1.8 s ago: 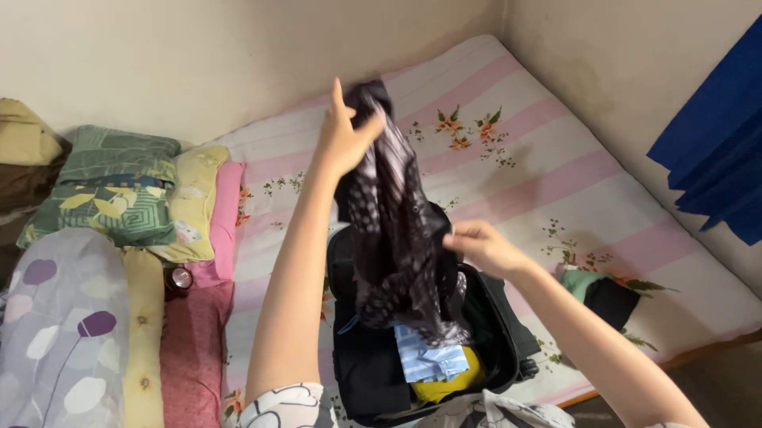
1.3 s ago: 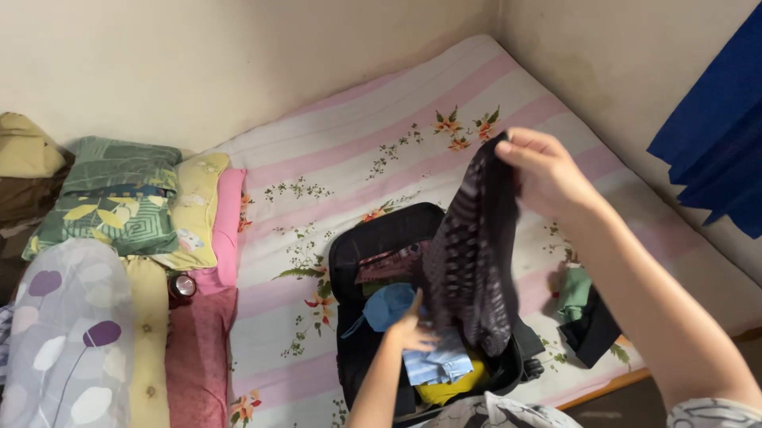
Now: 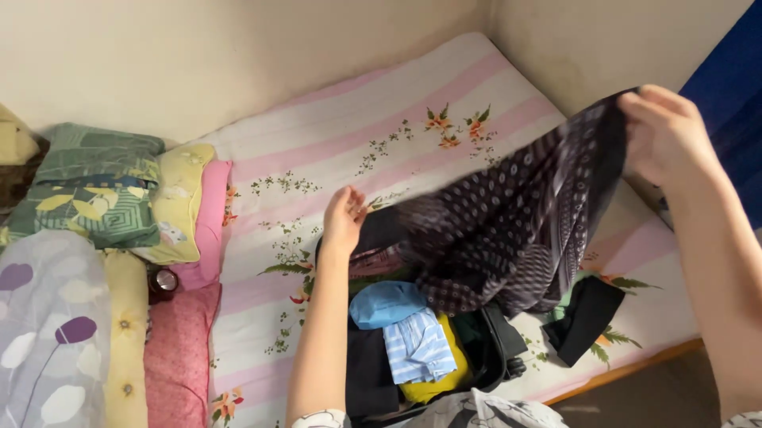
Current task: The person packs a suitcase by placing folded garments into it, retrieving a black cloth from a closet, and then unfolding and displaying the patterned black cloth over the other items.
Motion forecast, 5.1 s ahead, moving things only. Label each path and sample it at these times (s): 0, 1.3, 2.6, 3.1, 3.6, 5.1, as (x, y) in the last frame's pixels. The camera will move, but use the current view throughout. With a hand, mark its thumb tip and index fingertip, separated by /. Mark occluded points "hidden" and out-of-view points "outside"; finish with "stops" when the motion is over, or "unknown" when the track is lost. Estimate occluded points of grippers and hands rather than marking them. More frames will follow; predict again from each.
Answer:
black patterned cloth: (518, 220) (522, 237) (427, 207) (429, 209) (425, 218) (401, 254)
left hand: (352, 194)/(354, 198) (379, 213)/(378, 219) (264, 182)/(254, 164) (261, 173)/(252, 158) (263, 182)/(244, 160) (282, 175)/(282, 163)
right hand: (622, 99)/(628, 108) (656, 69)/(650, 78) (586, 110)/(588, 78) (587, 107)/(576, 93) (575, 127)/(566, 116) (528, 213)/(518, 214)

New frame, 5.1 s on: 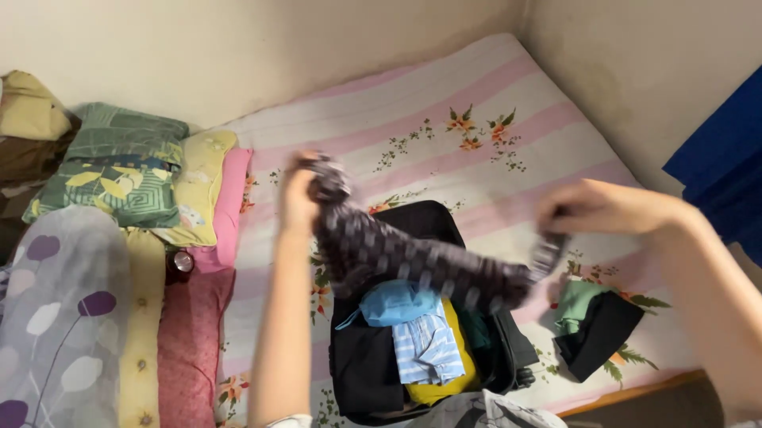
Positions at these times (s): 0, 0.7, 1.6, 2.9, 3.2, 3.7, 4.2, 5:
black patterned cloth: (423, 259) (472, 288) (480, 213) (465, 273) (468, 268) (472, 206) (445, 191) (444, 209)
left hand: (308, 172)/(308, 160) (449, 215)/(444, 186) (400, 212)/(372, 205) (468, 220)/(457, 204) (461, 213)/(462, 196) (278, 168)/(279, 166) (273, 148)/(271, 132) (373, 133)/(370, 130)
right hand: (557, 228)/(546, 228) (467, 207)/(449, 175) (561, 124)/(567, 116) (467, 206)/(460, 208) (479, 196)/(474, 199) (641, 96)/(642, 93) (641, 84)/(641, 76) (480, 199)/(484, 196)

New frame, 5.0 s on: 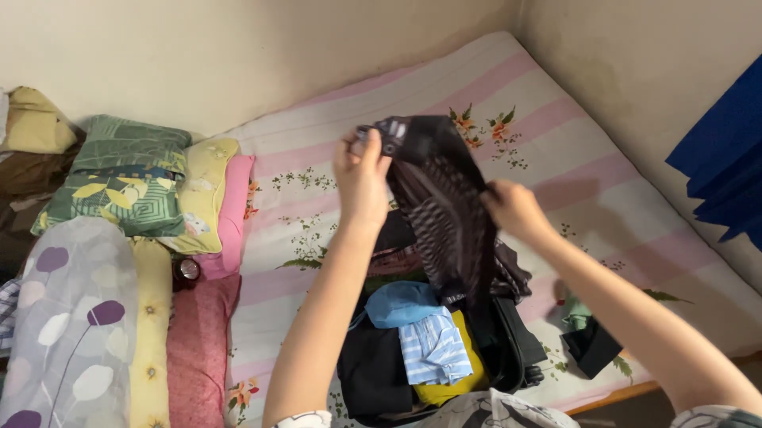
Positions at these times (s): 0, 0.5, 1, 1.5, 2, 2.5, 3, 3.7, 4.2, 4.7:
black patterned cloth: (446, 208) (449, 229) (473, 298) (499, 314) (486, 257) (415, 240) (392, 258) (383, 291) (371, 297) (371, 297)
left hand: (373, 135)/(371, 133) (309, 186)/(308, 179) (389, 305)/(430, 322) (485, 348)/(476, 344) (369, 279)/(386, 266) (297, 237)/(318, 221) (317, 268)/(341, 252) (338, 296)/(365, 283) (336, 295)/(365, 283) (326, 283)/(358, 273)
right hand: (482, 197)/(486, 194) (565, 230)/(554, 218) (521, 293)/(513, 298) (511, 264)/(526, 269) (596, 207)/(574, 196) (566, 151)/(549, 159) (532, 166)/(524, 166) (514, 226)/(502, 225) (493, 258)/(485, 252) (463, 264)/(459, 270)

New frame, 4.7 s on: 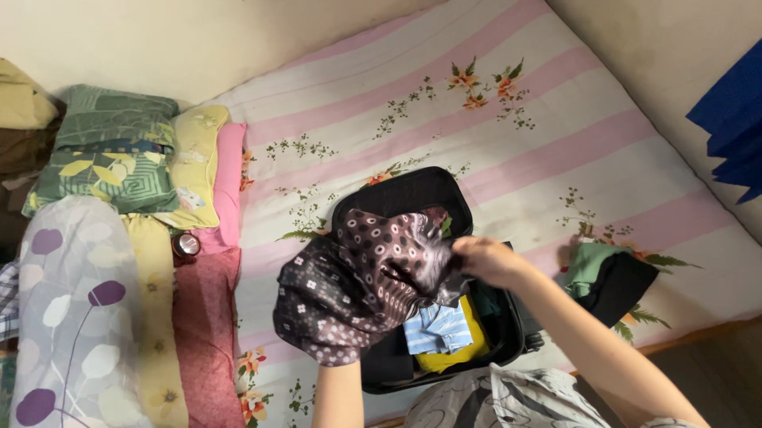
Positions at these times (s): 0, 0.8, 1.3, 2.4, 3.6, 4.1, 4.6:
black patterned cloth: (363, 279) (393, 238) (401, 249) (424, 273) (418, 258) (401, 237) (406, 264)
left hand: (315, 267)/(349, 255) (315, 220)/(357, 206) (370, 242)/(406, 234) (361, 237)/(390, 237) unknown
right hand: (460, 242)/(455, 248) (484, 147)/(479, 151) (443, 157)/(437, 166) (504, 187)/(504, 183) (507, 162)/(506, 165) (461, 154)/(454, 155) (397, 266)/(390, 260)

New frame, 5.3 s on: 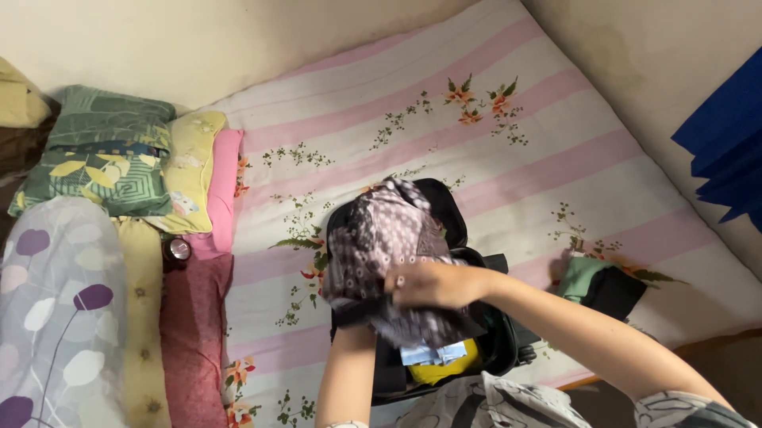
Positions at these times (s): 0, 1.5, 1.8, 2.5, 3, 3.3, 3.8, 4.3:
black patterned cloth: (393, 256) (437, 244) (445, 241) (438, 232) (434, 207) (427, 198) (437, 198) (428, 194)
right hand: (402, 294)/(398, 290) (554, 131)/(556, 134) (552, 119)/(555, 121) (547, 128)/(551, 109) (567, 87)/(564, 67) (586, 61)/(584, 45) (621, 66)/(618, 59) (620, 70)/(617, 48)

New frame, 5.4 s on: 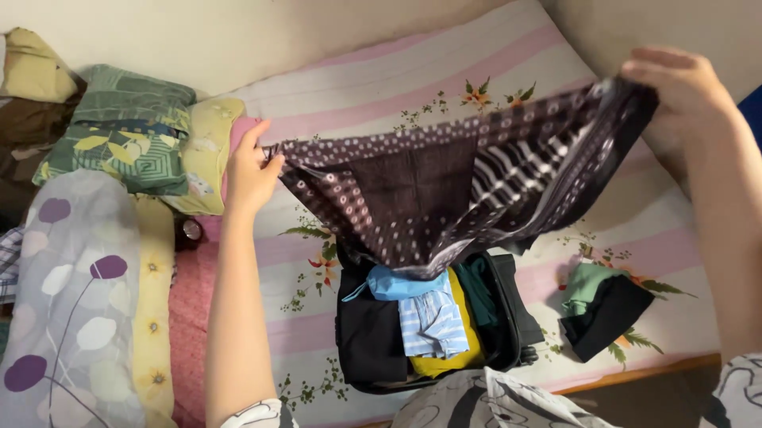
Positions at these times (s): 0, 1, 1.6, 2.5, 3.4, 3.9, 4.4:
black patterned cloth: (446, 184) (441, 197) (442, 195) (424, 207) (461, 211) (516, 157) (512, 169)
left hand: (279, 159)/(266, 124) (274, 148)/(247, 127) (279, 138)/(244, 108) (289, 163)/(260, 138) (322, 155)/(301, 133) (359, 71)/(346, 33) (358, 110)/(359, 100)
right hand: (626, 72)/(639, 46) (615, 105)/(612, 90) (611, 104)/(602, 94) (586, 133)/(585, 126) (633, 123)/(625, 114) outside (731, 116)/(734, 101)

